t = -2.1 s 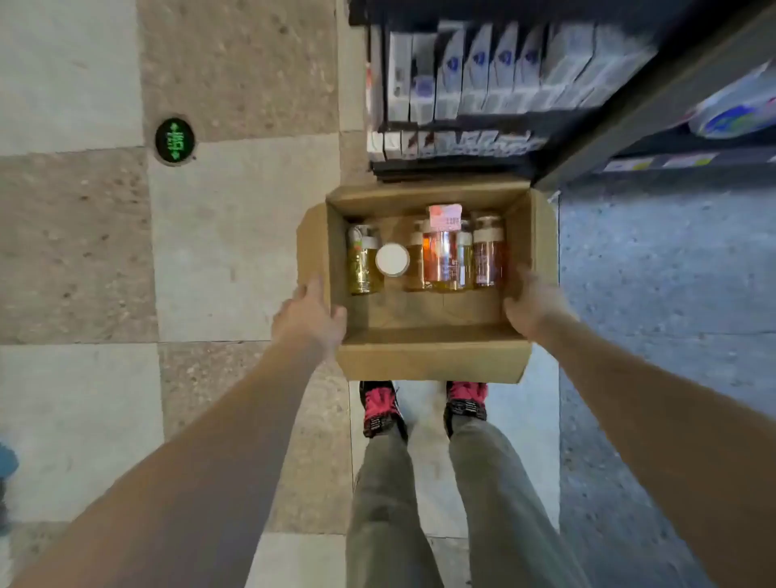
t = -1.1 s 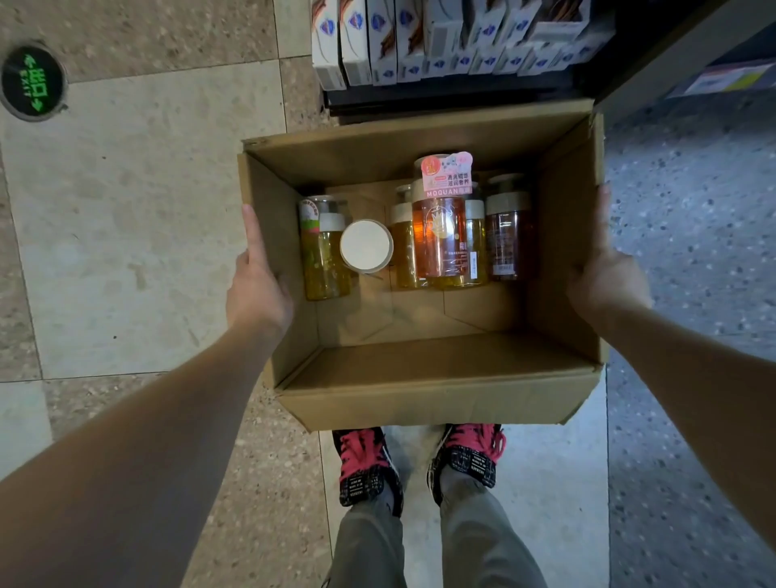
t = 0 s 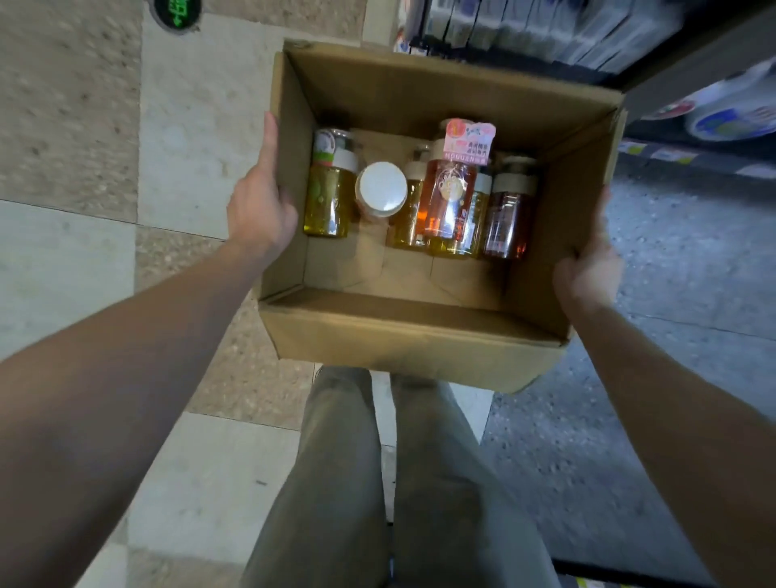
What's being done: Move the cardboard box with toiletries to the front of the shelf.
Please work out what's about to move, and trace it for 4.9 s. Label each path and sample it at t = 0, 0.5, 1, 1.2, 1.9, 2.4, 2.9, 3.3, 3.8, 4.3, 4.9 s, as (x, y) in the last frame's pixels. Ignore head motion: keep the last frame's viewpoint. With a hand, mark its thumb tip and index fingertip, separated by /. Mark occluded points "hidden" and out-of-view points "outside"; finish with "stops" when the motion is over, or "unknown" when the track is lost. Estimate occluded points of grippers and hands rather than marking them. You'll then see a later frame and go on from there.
open cardboard box: (430, 218) (463, 328) outside outside outside outside outside outside outside outside outside
brown bottle with pink tag: (380, 196) (379, 255) (699, 538) outside outside outside outside outside outside outside outside
brown bottle with pink tag: (451, 182) (506, 238) outside outside outside outside outside outside outside outside outside
yellow bottle with floral tag: (330, 184) (277, 250) outside outside outside outside outside outside outside outside outside
yellow bottle with floral tag: (407, 206) (434, 293) outside outside outside outside outside outside outside outside outside
left hand: (280, 191)/(260, 112) (197, 226)/(139, 59) (514, 485)/(700, 338) outside outside outside outside outside outside outside outside
right hand: (576, 262)/(615, 190) (723, 410)/outside outside outside outside outside outside outside outside outside outside

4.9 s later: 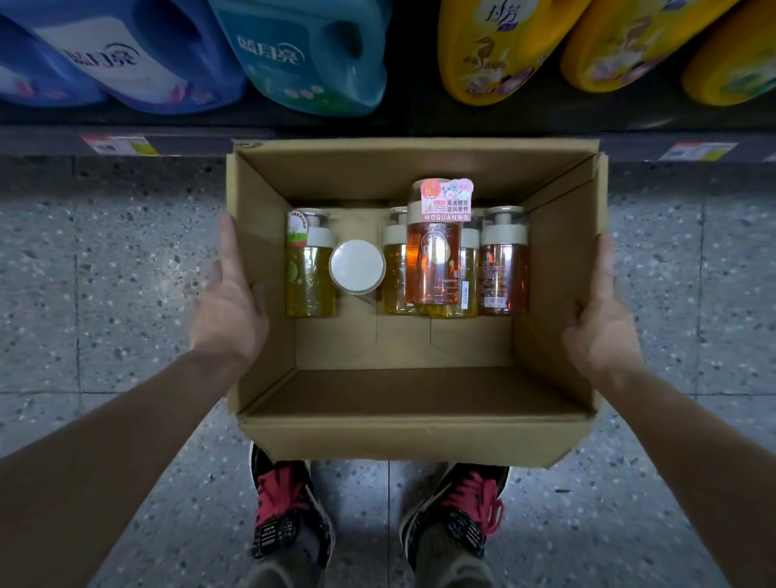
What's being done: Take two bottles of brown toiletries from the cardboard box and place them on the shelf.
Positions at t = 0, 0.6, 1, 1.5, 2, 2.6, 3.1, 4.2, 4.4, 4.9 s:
brown bottle with pink tag: (358, 268) (358, 268) (358, 268) (357, 250) (310, 260) hidden hidden hidden hidden hidden
brown bottle with pink tag: (435, 242) (434, 245) (431, 244) (423, 254) (489, 219) hidden hidden hidden hidden hidden
left hand: (261, 287)/(222, 213) (354, 313)/(312, 253) (365, 300)/(337, 235) (374, 288)/(343, 230) (371, 309)/(307, 212) unknown
right hand: (572, 317)/(608, 231) (420, 237)/(462, 235) (398, 233)/(427, 236) (395, 251)/(431, 231) (448, 214)/(503, 173) unknown

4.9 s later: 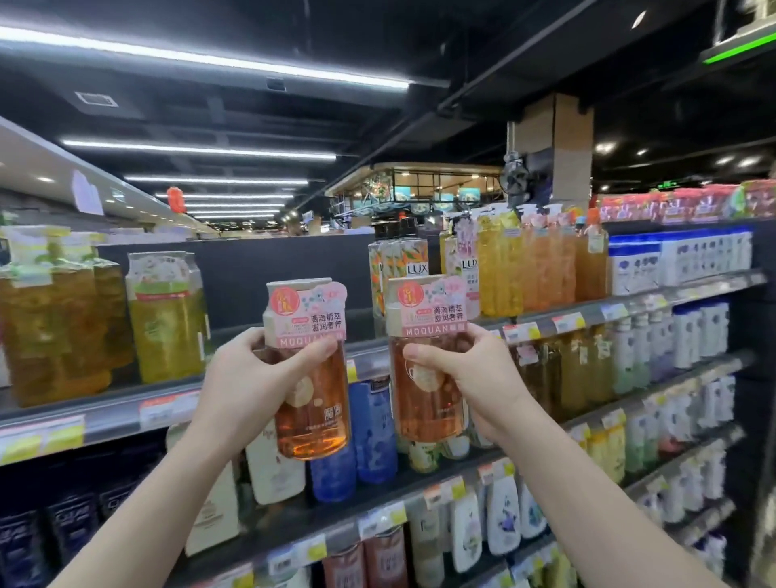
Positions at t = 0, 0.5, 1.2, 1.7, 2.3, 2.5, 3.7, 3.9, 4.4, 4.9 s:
brown bottle with pink tag: (307, 369) (336, 311) (310, 289) (300, 294) (303, 298) (303, 298) (360, 294) (359, 294) (355, 291) (351, 290)
brown bottle with pink tag: (427, 359) (407, 295) (358, 294) (351, 293) (338, 288) (339, 286) hidden hidden hidden hidden
left hand: (329, 345)/(311, 337) (348, 290)/(321, 289) (327, 270)/(306, 267) (317, 276)/(297, 272) (317, 283)/(297, 279) (319, 283)/(299, 279) (373, 276)/(359, 275) (364, 297)/(337, 290) (355, 298)/(335, 294) (353, 294)/(332, 291)
right hand: (406, 351)/(420, 326) (395, 295)/(400, 279) (343, 289)/(352, 275) (338, 304)/(359, 287) (327, 299)/(356, 286) (328, 298)/(356, 286) (360, 304)/(368, 287) (359, 301)/(367, 286) (357, 298)/(371, 291) (354, 300)/(364, 295)

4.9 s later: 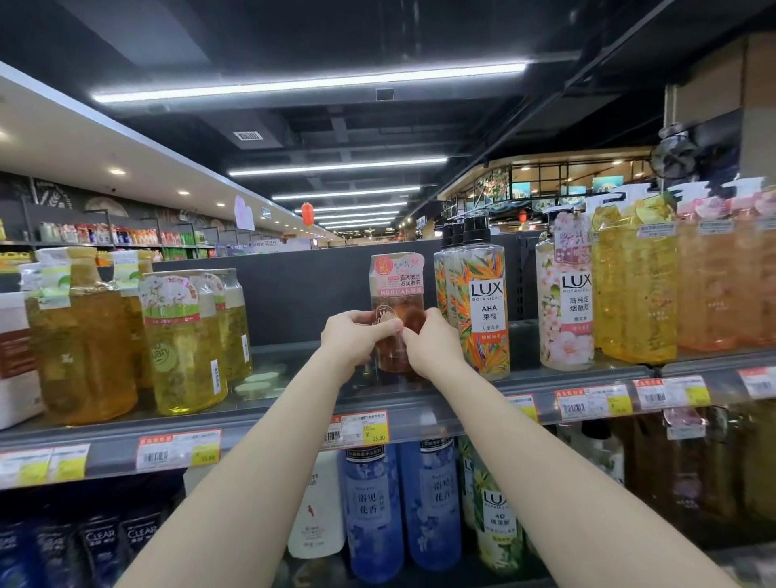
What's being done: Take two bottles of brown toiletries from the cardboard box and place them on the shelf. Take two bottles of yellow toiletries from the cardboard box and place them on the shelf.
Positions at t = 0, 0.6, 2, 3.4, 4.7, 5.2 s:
brown bottle with pink tag: (398, 313) (391, 290) stops
left hand: (400, 319)/(380, 313) (344, 371)/(329, 345) unknown
right hand: (403, 326)/(420, 319) (376, 390)/(374, 355) outside outside outside outside

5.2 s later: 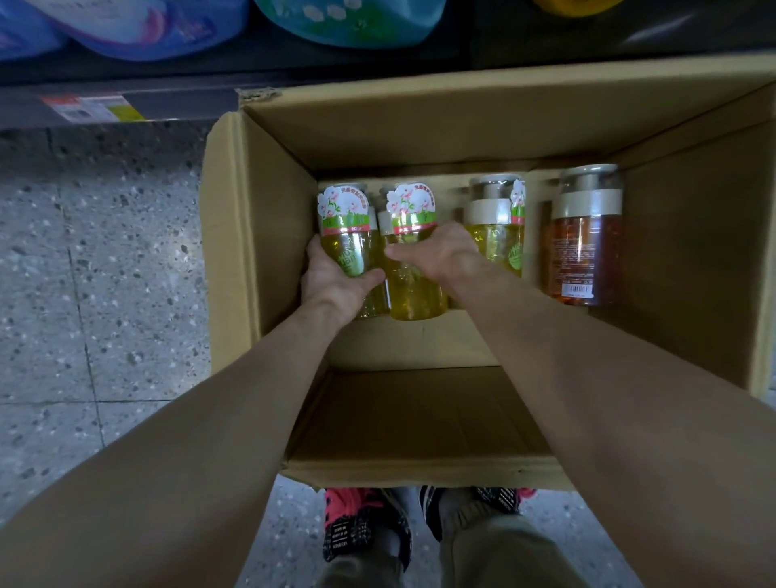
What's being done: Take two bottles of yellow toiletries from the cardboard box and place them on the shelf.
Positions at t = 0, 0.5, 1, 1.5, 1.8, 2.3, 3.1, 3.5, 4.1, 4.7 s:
yellow bottle with floral tag: (352, 249) (360, 249) (373, 275) hidden hidden hidden hidden hidden hidden hidden
yellow bottle with floral tag: (413, 251) (436, 254) hidden hidden hidden hidden hidden hidden hidden hidden
left hand: (385, 273)/(323, 235) (396, 280)/(311, 222) unknown
right hand: (385, 246)/(430, 238) (393, 259)/(453, 232) unknown

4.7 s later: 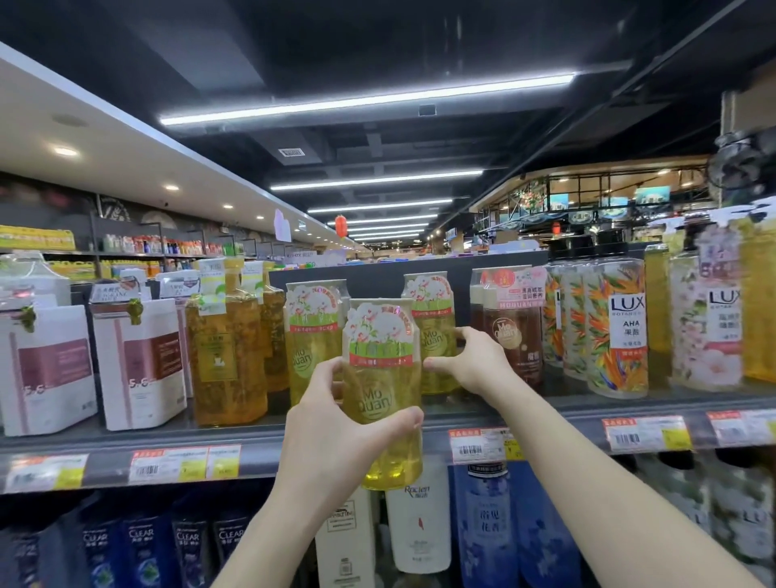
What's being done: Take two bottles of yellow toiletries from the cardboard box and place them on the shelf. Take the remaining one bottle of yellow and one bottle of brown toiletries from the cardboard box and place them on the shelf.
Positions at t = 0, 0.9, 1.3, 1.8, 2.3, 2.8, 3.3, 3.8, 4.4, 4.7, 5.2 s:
yellow bottle with floral tag: (382, 394) (374, 383) (408, 337) (430, 341) (429, 339) (426, 333) (423, 331) (423, 331) (423, 331) hidden hidden
yellow bottle with floral tag: (430, 333) (431, 321) (476, 307) (476, 307) (476, 307) (476, 307) (476, 307) (476, 307) (476, 307) hidden hidden
left hand: (424, 416)/(357, 353) (412, 407)/(350, 348) (447, 357)/(386, 306) (467, 355)/(410, 321) (436, 355)/(405, 334) (431, 347)/(402, 328) (444, 360)/(404, 316) (347, 496)/(338, 410) unknown
right hand: (422, 358)/(446, 333) (422, 344)/(442, 341) (448, 332)/(452, 318) (457, 374)/(458, 335) (445, 364)/(456, 327) (438, 357)/(451, 325) (451, 358)/(461, 332) (412, 480)/(408, 429) outside outside outside

